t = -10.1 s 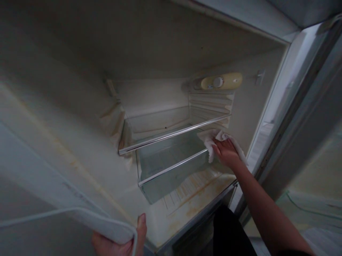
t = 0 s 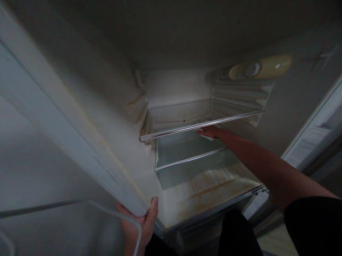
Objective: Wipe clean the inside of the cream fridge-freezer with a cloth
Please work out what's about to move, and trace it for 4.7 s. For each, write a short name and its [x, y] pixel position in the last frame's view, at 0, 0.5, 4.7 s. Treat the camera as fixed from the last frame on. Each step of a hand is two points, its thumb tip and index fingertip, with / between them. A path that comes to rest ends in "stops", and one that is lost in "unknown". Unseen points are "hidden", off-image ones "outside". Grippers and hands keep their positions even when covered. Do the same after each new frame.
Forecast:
white cloth: [207, 132] [203, 135] [172, 169]
left hand: [152, 198]/[122, 194] [156, 198]/[138, 193] [158, 197]/[141, 186]
right hand: [196, 132]/[200, 130] [189, 133]/[194, 129] [168, 187]/[164, 177]

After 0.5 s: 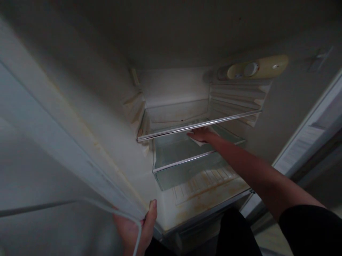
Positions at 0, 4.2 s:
white cloth: [201, 135] [171, 171]
left hand: [154, 201]/[136, 197] [157, 200]/[138, 189]
right hand: [187, 134]/[192, 129] [166, 189]/[162, 179]

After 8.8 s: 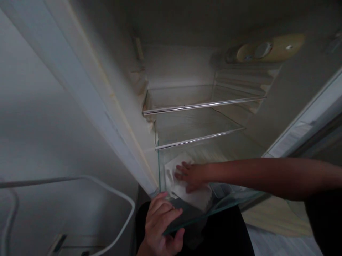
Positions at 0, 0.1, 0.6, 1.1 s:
white cloth: [187, 183] [178, 173] [214, 159] [213, 158]
right hand: [183, 191]/[175, 176] [172, 184]/[168, 169] [209, 162]/[202, 149] [204, 159]/[206, 146]

